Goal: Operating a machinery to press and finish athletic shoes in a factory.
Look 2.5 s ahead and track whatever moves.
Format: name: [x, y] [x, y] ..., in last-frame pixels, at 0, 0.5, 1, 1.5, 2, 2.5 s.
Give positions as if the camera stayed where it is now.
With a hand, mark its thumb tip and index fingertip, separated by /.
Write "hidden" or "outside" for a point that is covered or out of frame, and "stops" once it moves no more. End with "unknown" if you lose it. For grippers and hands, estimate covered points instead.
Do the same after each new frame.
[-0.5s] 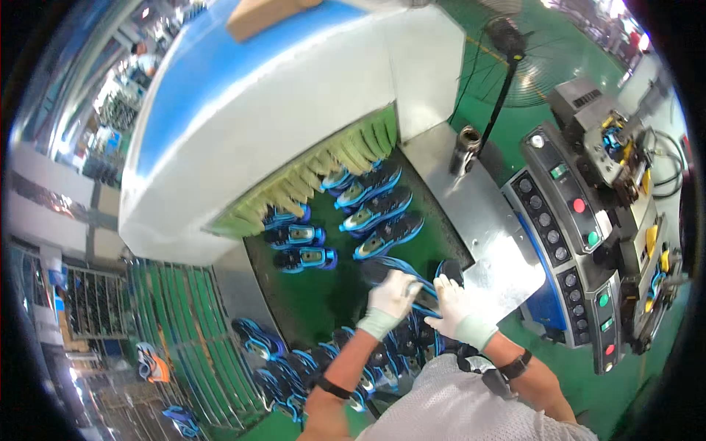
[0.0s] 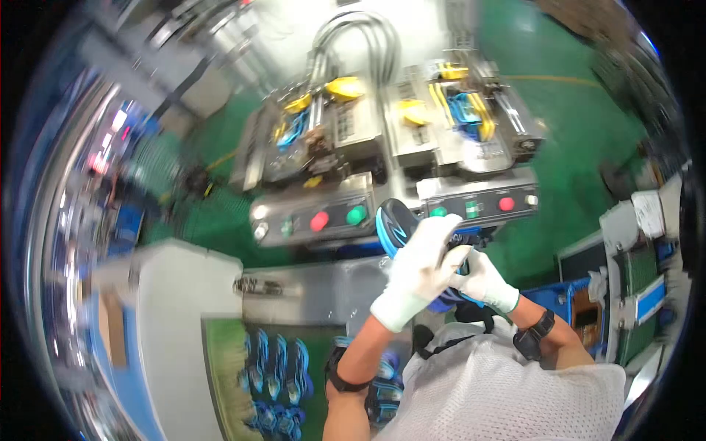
black and blue athletic shoe: [425, 254] [563, 192] [541, 148] [469, 115] [461, 119] [461, 119]
black and blue athletic shoe: [464, 114] [465, 103] [474, 121] [396, 299] [370, 321] [375, 326]
left hand: [461, 250]/[457, 224] [470, 111]/[445, 98] [456, 137]/[443, 129] [389, 329]/[377, 326] [399, 332]/[374, 342] [397, 352]/[374, 365]
right hand: [444, 278]/[448, 259] [568, 227]/[562, 215] [549, 171]/[546, 167] [465, 116]/[475, 114] [444, 169]/[442, 139] [408, 334]/[398, 305]

